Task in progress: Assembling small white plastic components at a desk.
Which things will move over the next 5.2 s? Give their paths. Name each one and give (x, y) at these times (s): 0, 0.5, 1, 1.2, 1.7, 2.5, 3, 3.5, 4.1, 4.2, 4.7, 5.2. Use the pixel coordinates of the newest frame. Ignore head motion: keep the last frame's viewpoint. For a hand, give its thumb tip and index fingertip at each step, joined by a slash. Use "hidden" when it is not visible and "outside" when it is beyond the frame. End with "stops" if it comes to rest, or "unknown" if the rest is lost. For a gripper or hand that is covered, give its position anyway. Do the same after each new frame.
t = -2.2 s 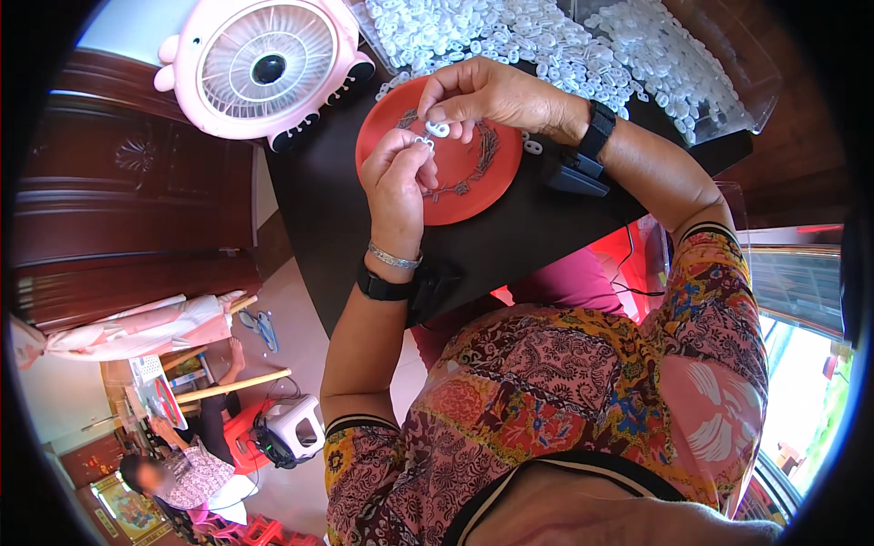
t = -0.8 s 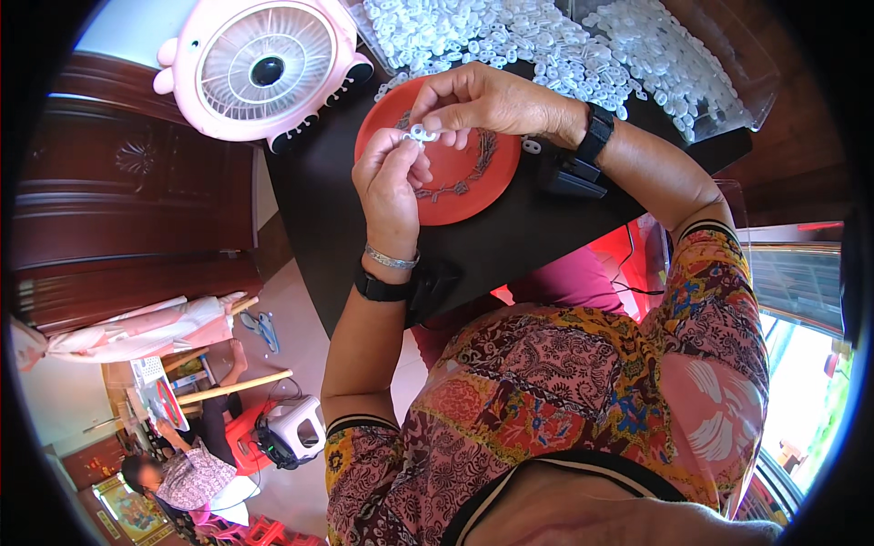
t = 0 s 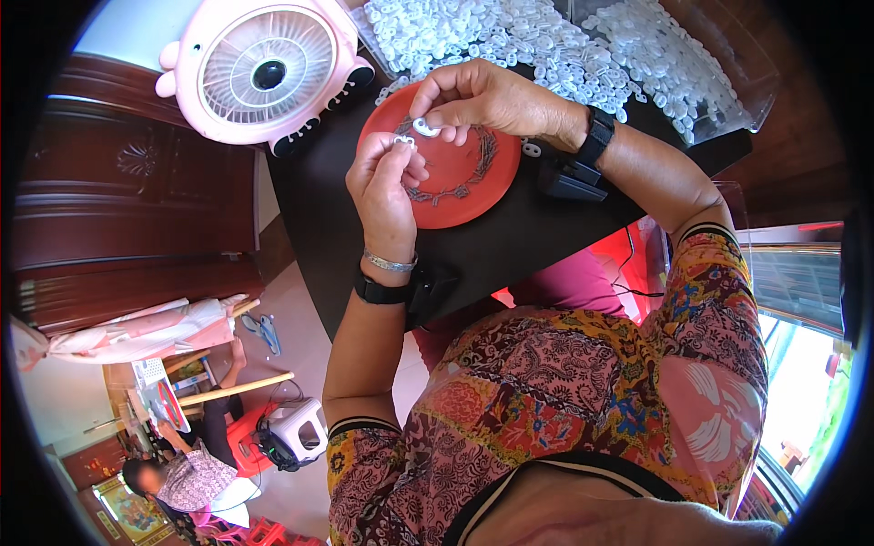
small white plastic piece: (404, 139) (430, 142) (413, 145) (412, 143) (457, 184) stops
small white plastic piece: (426, 127) (425, 136) (424, 146) (423, 145) (416, 132) (408, 141) (408, 142) (412, 143) (410, 145) (410, 145) (418, 149) (430, 155)
thin metal pin: hidden hidden hidden hidden hidden hidden (419, 131) (428, 139) (423, 139) (423, 138) (433, 147) (442, 156)
left hand: (399, 145)/(412, 148) (425, 147)/(440, 147) (410, 146)/(424, 151) (405, 147)/(421, 152) (407, 137)/(424, 144) (400, 142)/(415, 145) (401, 146)/(418, 151) (403, 146)/(419, 153) (402, 145)/(417, 157) (401, 146)/(417, 157) (409, 147)/(420, 162) (419, 151)/(430, 168)
right hand: (428, 121)/(415, 120) (424, 128)/(413, 126) (435, 149)/(416, 144) (433, 145)/(420, 140) (425, 130)/(416, 126) (482, 146)/(480, 137) (438, 131)/(433, 127) (441, 140)/(436, 133) (443, 141)/(438, 136) (441, 133)/(436, 131) (446, 142)/(438, 141) (449, 150)/(446, 151)

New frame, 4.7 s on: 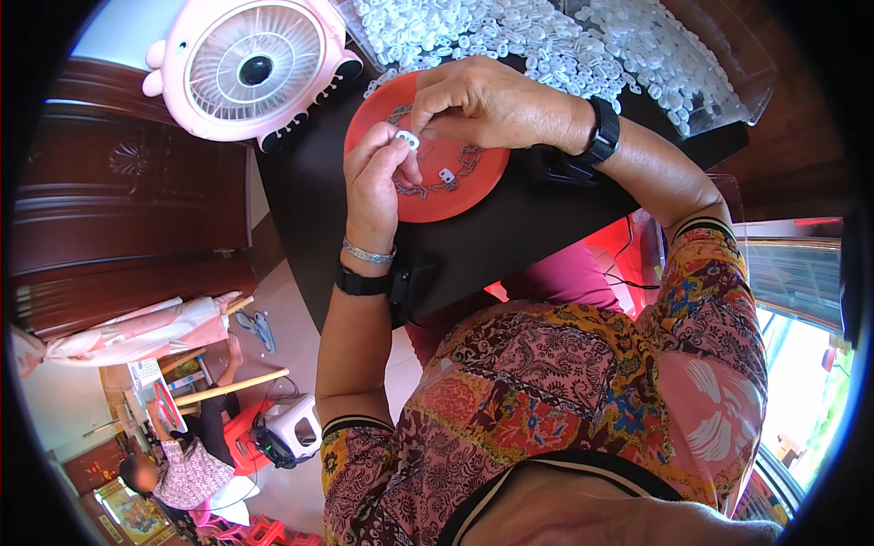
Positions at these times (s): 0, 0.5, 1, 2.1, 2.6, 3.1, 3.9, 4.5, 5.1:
small white plastic piece: (447, 175) (447, 175) (447, 175) (447, 175) (447, 175) (432, 159) (407, 133) stops
small white plastic piece: (407, 139) (419, 145) (396, 139) (391, 135) hidden hidden hidden hidden (451, 130)
thin metal pin: (422, 137) (432, 146) (423, 153) hidden hidden hidden hidden hidden (405, 112)
left hand: (397, 138)/(409, 153) (408, 142)/(419, 158) (385, 136)/(398, 153) (382, 131)/(400, 137) (377, 132)/(389, 139) (376, 131)/(390, 139) (400, 134)/(416, 138) (410, 138)/(422, 148) (407, 135)/(415, 144)
right hand: (435, 132)/(428, 130) (439, 140)/(436, 140) (445, 143)/(437, 141) (416, 124)/(428, 123) (447, 162)/(447, 156) (455, 178)/(455, 168) (412, 129)/(409, 126) (420, 134)/(412, 131) (420, 112)/(421, 114)

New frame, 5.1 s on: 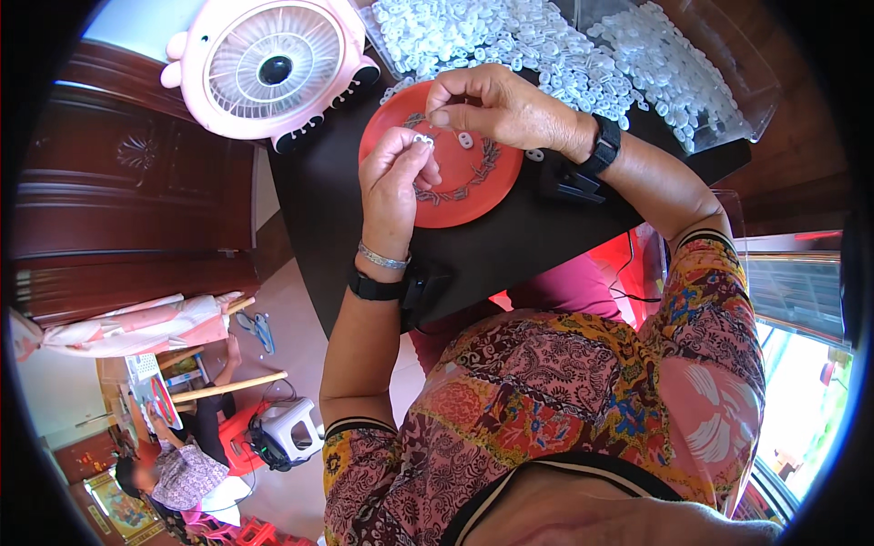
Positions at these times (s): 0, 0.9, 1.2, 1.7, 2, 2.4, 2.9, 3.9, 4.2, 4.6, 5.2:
small white plastic piece: (423, 141) (427, 143) (432, 142) (383, 136) (388, 137) (403, 139) (402, 140) (413, 141) stops
small white plastic piece: (466, 139) hidden hidden hidden hidden hidden hidden (430, 146) (426, 133) (424, 118) (425, 126)
thin metal pin: (422, 120) hidden hidden (386, 126) (391, 127) (396, 129) (403, 131) hidden hidden hidden (420, 135)
left hand: (422, 142)/(429, 152) (427, 146)/(435, 157) (428, 147)/(437, 157) (378, 138)/(391, 143) (383, 139)/(397, 144) (402, 142)/(415, 150) (394, 142)/(409, 147) (407, 144)/(420, 148) (408, 143)/(426, 143) (410, 144)/(421, 152) (414, 144)/(422, 154)
right hand: (437, 121)/(437, 123) (434, 135)/(438, 131) (433, 136)/(439, 131) (450, 134)/(440, 127) (469, 141)/(464, 130) (459, 145)/(451, 135) (433, 141)/(421, 132) (432, 143)/(422, 141) (426, 133)/(416, 128) (432, 117)/(416, 115) (432, 122)/(416, 119)

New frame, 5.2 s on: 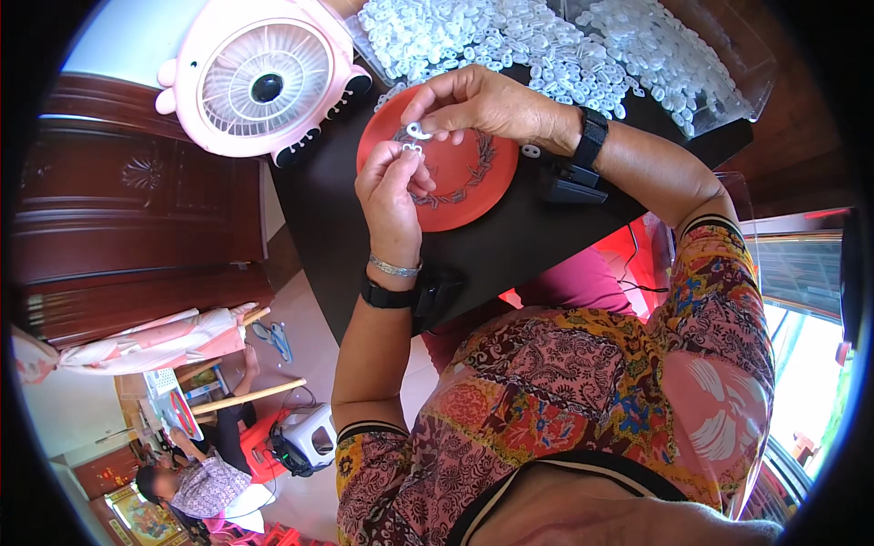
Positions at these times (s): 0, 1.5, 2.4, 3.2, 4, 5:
small white plastic piece: (418, 131) (419, 149) (427, 148) (425, 149) hidden hidden
left hand: (409, 150)/(418, 159) (399, 149)/(424, 149) (405, 152)/(429, 152) (400, 153)/(423, 154) (365, 141)/(385, 142) (364, 120)/(379, 125)
right hand: (425, 127)/(409, 125) (435, 162)/(406, 145) (435, 170)/(415, 149) (433, 166)/(414, 145) (543, 47)/(539, 39) (511, 96)/(510, 93)

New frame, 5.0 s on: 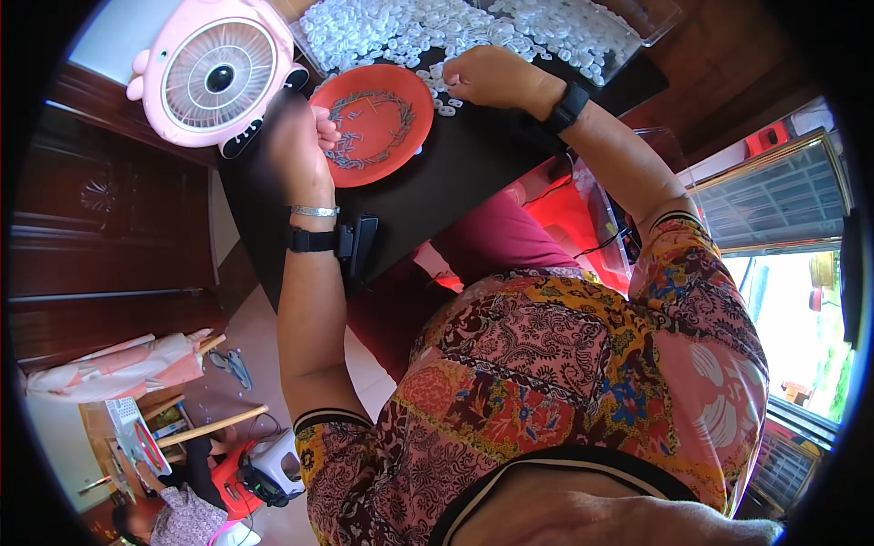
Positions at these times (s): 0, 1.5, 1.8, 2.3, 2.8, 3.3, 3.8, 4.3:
small white plastic piece: hidden (345, 115) (351, 117) (361, 120) (342, 121) (355, 122) (375, 127) (376, 127)
left hand: (309, 107)/(324, 113) (345, 117)/(354, 114) (360, 123)/(372, 129) (360, 122)/(373, 137) (339, 123)/(352, 130) (353, 124)/(367, 135) (373, 128)/(389, 137) (374, 128)/(387, 143)
right hand: (459, 84)/(459, 82) (381, 106)/(390, 112) (377, 109)/(381, 119) (382, 121)/(381, 120) (424, 149)/(421, 138) (388, 115)/(403, 114) (374, 103)/(378, 118) (375, 110)/(379, 117)

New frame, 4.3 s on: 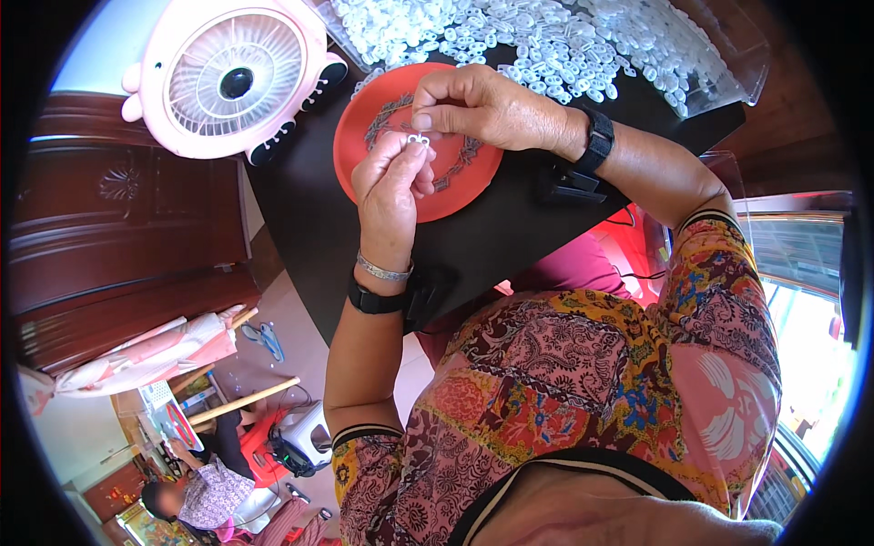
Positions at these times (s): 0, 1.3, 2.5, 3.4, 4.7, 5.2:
small white plastic piece: (418, 139) (417, 138) (409, 136) (421, 140) (351, 134) (412, 135)
small white plastic piece: hidden hidden hidden hidden (404, 134) (428, 134)
thin metal pin: (419, 132) (417, 133) (411, 128) hidden (351, 124) (416, 127)
left hand: (416, 141)/(429, 156) (417, 142)/(428, 157) (409, 141)/(424, 149) (421, 145)/(430, 157) (348, 139)/(364, 141) (410, 137)/(421, 144)
right hand: (417, 124)/(421, 129) (418, 128)/(421, 132) (417, 126)/(418, 131) (421, 132)/(427, 132) (472, 131)/(459, 121) (451, 127)/(439, 117)

